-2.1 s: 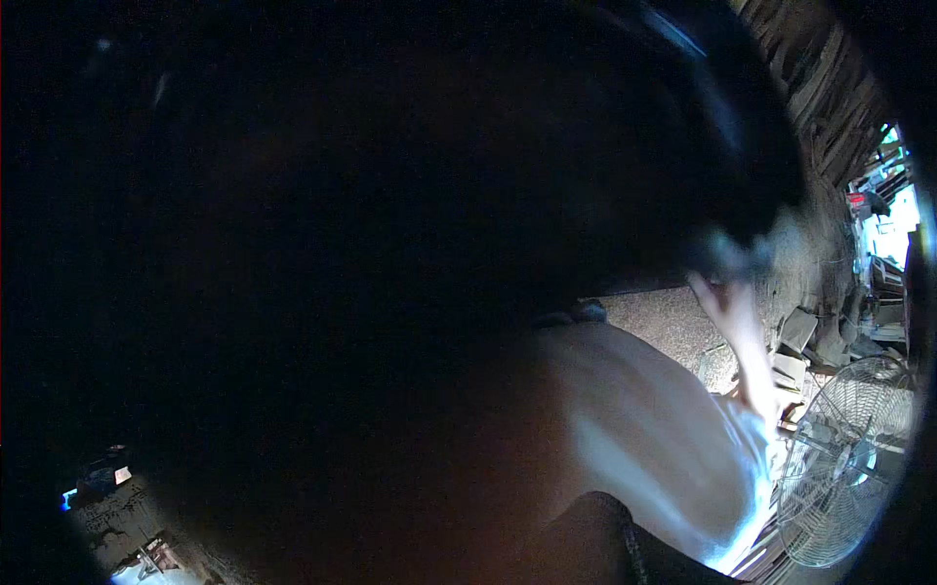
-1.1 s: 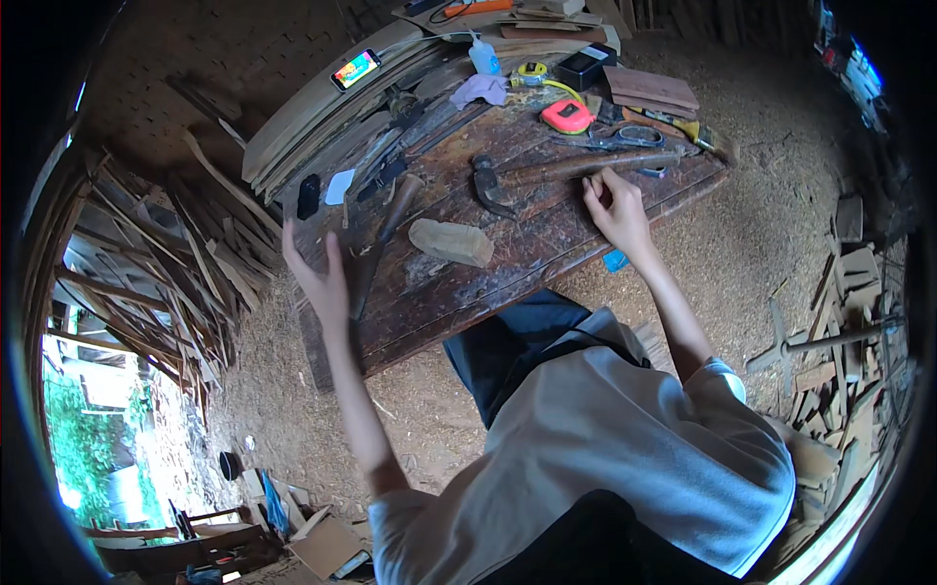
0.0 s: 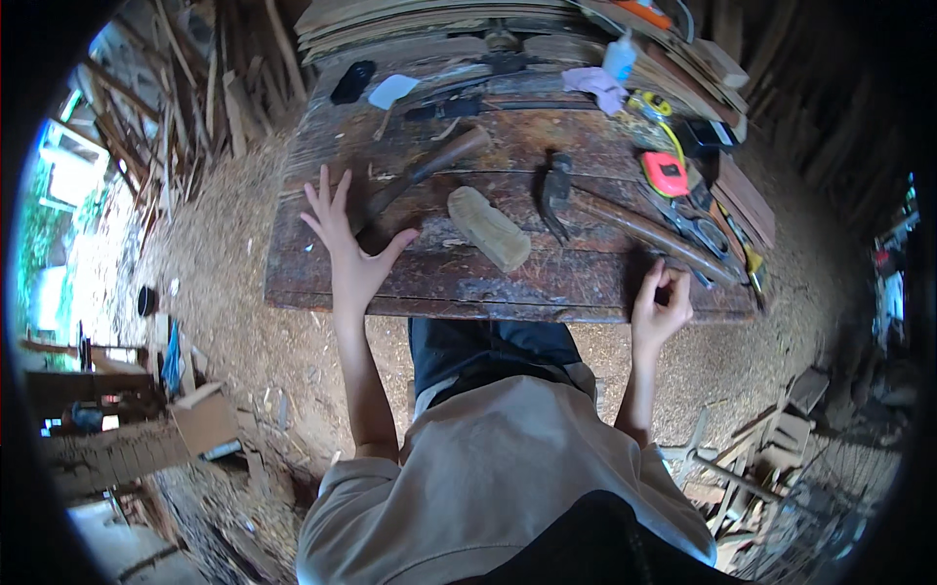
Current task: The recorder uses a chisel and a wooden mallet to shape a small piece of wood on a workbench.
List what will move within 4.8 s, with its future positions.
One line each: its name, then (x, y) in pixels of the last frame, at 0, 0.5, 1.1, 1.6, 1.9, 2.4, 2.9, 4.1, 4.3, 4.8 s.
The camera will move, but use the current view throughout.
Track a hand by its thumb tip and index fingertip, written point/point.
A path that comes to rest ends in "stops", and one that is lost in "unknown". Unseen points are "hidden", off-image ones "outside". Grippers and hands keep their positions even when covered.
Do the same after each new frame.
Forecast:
wide chisel with wooden handle: (416, 173) (406, 189) (624, 336) (693, 345) (687, 283) (681, 278) (605, 315) (614, 188) (601, 175) (593, 173)
small wooden block: (489, 228) (489, 228) (489, 228) (487, 230) (493, 248) (475, 255) (485, 237) (498, 232) (488, 224) (487, 222)
left hand: (414, 228)/(351, 171) (383, 218)/(367, 206) (581, 353)/(588, 314) (490, 258)/(473, 214) (506, 270)/(484, 222) (478, 248)/(470, 226) (501, 266)/(479, 212) (512, 259)/(512, 200) (500, 265)/(488, 184) (500, 264)/(464, 174)
right hand: (659, 263)/(658, 282) (643, 265)/(647, 284) (720, 357)/(674, 345) (728, 334)/(710, 361) (722, 243)/(705, 300) (709, 229)/(700, 293) (621, 434)/(610, 335) (597, 132)/(592, 147) (580, 123)/(576, 147) (551, 108)/(551, 143)

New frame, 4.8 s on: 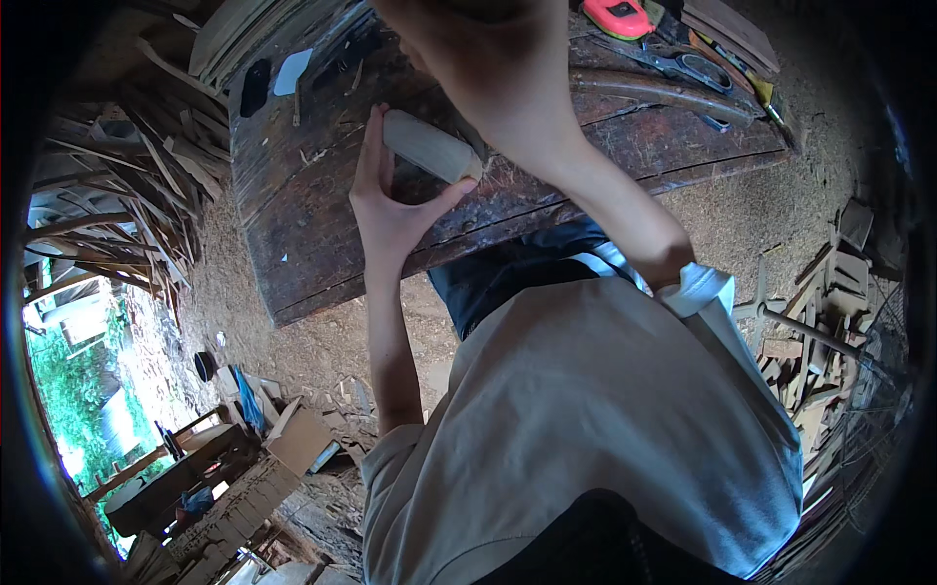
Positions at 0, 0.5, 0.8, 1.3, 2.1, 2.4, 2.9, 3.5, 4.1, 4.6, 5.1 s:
wide chisel with wooden handle: (504, 38) (487, 44) (470, 39) (474, 71) (526, 68) (486, 65) (513, 63) (498, 58) (611, 171) (573, 177) (618, 184)
small wooden block: (432, 148) (433, 147) (432, 150) (441, 152) (427, 149) (426, 148) (427, 148) (426, 151) (362, 169) (393, 154) (412, 132)
left hand: (467, 184)/(384, 111) (469, 184)/(383, 108) (468, 185)/(380, 114) (483, 192)/(391, 115) (475, 186)/(374, 121) (467, 185)/(372, 121) (471, 188)/(370, 122) (463, 188)/(370, 125) (418, 186)/(292, 168) (453, 168)/(354, 154) (446, 169)/(390, 138)
right hand: outside/(408, 34) (388, 12)/(415, 37) (385, 14)/(414, 43) (407, 47)/(425, 76) (452, 15)/(467, 58) (426, 27)/(445, 70) (431, 30)/(440, 53) (422, 40)/(431, 58) (660, 210)/(674, 160) (644, 224)/(643, 191) (671, 230)/(656, 197)

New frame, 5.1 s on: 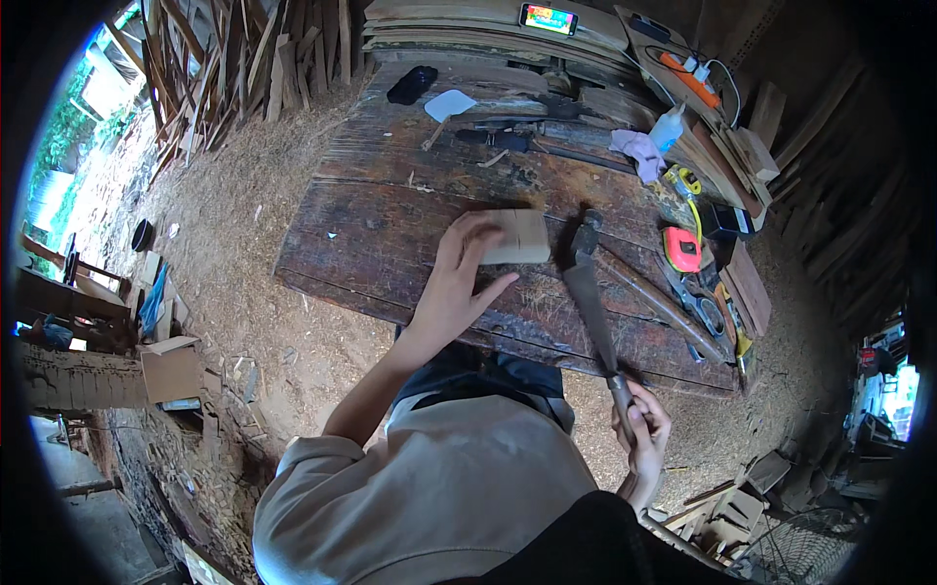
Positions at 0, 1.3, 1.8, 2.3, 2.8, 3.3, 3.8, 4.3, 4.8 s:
wide chisel with wooden handle: (608, 361) (617, 297) (557, 213) (540, 235) (595, 223) (571, 231) (563, 240) (553, 251) (575, 251)
small wooden block: (508, 237) (541, 213) stops
thin pointed wooden stick: (435, 135) (487, 152) (492, 146) (497, 140) (502, 134) (510, 126) (534, 143) (527, 151) hidden
left hand: (511, 280)/(498, 231) (489, 163)/(505, 149) (474, 112)/(526, 120) (513, 159)/(534, 154) (495, 133)/(510, 130) (491, 134)/(504, 130) (514, 165)/(545, 147) (516, 176)/(541, 160) (530, 176)/(541, 184)
right hand: (627, 409)/(627, 383) (612, 369)/(624, 321) (553, 301)/(569, 243) (546, 259)/(529, 265) (610, 216)/(589, 246) (584, 235)/(567, 270) (572, 249)/(556, 280) (559, 263)/(548, 295) (576, 259)/(562, 287)

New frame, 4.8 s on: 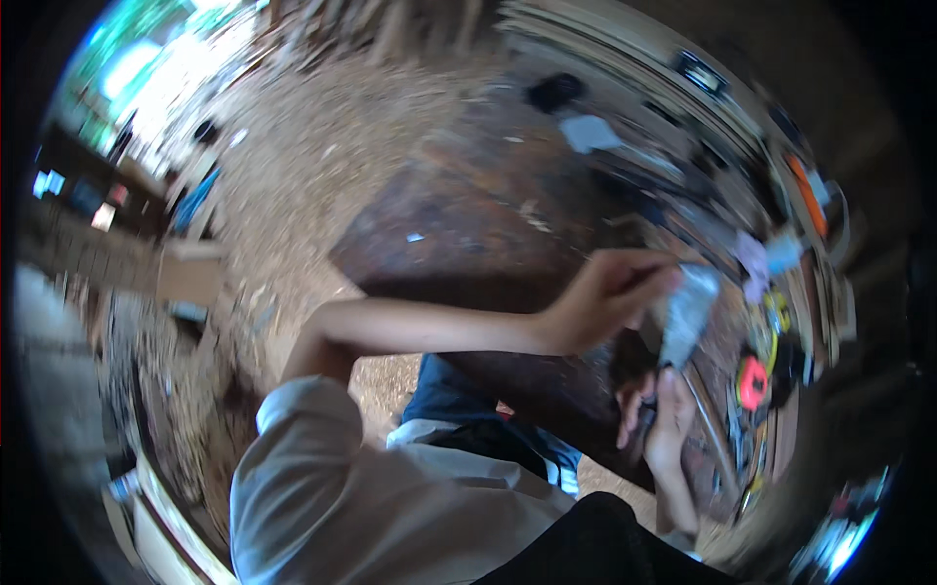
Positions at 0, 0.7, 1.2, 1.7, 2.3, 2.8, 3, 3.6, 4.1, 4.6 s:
wide chisel with wooden handle: (671, 363) hidden hidden hidden hidden (650, 303) (681, 328) (659, 340) (651, 344) (666, 347)
thin pointed wooden stick: hidden hidden hidden hidden hidden hidden hidden (671, 223) (693, 229) hidden
left hand: (674, 280)/(676, 287) (658, 161)/(664, 173) (661, 120)/(664, 118) (691, 126)/(692, 136) (690, 139)/(696, 141) (639, 133)/(655, 163) (669, 170)/(687, 167) (657, 199)/(692, 217) (679, 262)/(698, 222) (680, 269)/(704, 247)
right hand: (669, 372)/(642, 393) (669, 335)/(651, 363) (687, 297)/(681, 324) (665, 287)/(660, 316) (626, 292)/(621, 320) (660, 304)/(642, 330) (689, 334)/(661, 357) (666, 348)/(630, 371) (659, 354)/(625, 378) (674, 352)/(642, 371)

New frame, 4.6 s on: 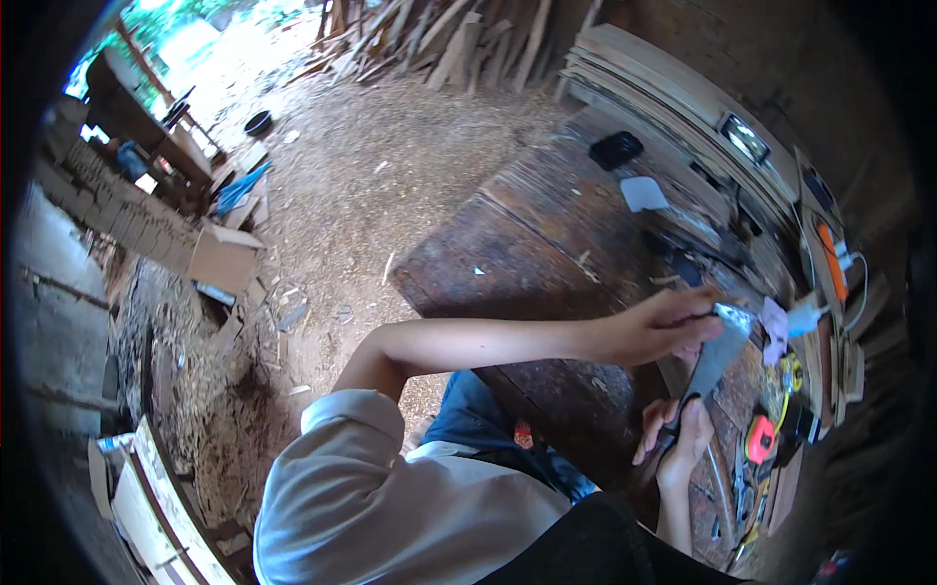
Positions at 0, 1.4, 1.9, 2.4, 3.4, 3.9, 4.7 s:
thin pointed wooden stick: hidden hidden hidden (705, 258) (729, 294) (728, 296) hidden
left hand: (715, 330)/(737, 312) (719, 298)/(708, 335) (727, 329)/(717, 341) (700, 263)/(719, 260) (705, 286)/(727, 295) (703, 303)/(724, 311) (705, 300)/(676, 340)
right hand: (698, 402)/(667, 418) (708, 388)/(678, 406) (717, 390)/(685, 405) (692, 400)/(659, 420) (691, 403)/(656, 425) stops

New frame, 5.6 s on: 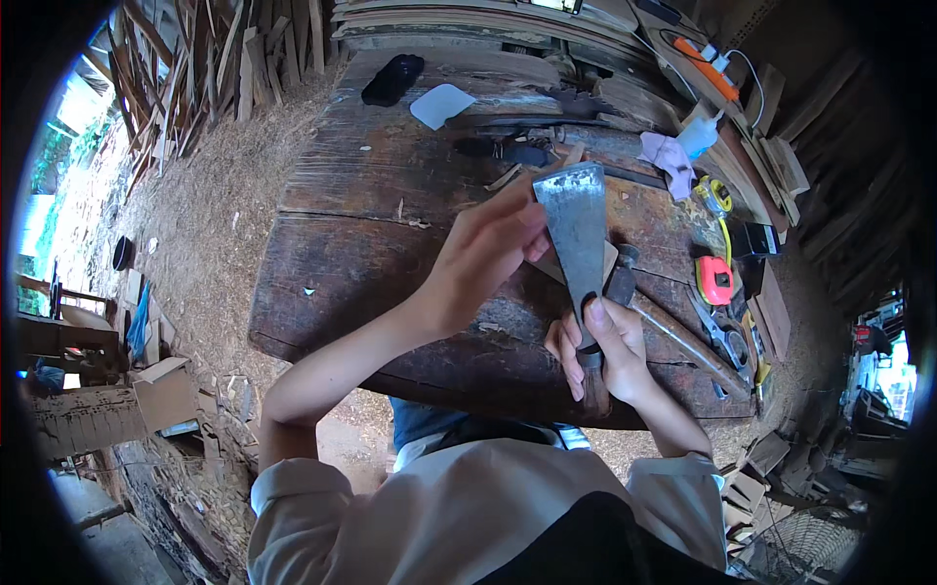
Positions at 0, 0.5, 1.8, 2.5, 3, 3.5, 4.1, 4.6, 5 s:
wide chisel with wooden handle: (587, 295) (590, 293) (579, 295) (578, 295) (573, 298) (686, 287) (831, 261) (823, 255) (730, 241)
thin pointed wooden stick: (571, 158) hidden (559, 154) (557, 160) (549, 165) (641, 76) outside (699, 10) hidden
left hand: (525, 219)/(564, 191) (549, 218)/(572, 210) (537, 202)/(561, 155) (551, 214)/(566, 172) (545, 208)/(558, 208) (626, 86)/(661, 104) outside outside outside
right hand: (600, 299)/(578, 344) (602, 298)/(575, 335) (591, 298)/(571, 339) (586, 299)/(565, 336) (582, 302)/(563, 337) (701, 287)/(645, 289) (843, 261)/(796, 270) (843, 251)/(795, 259) (752, 234)/(693, 280)

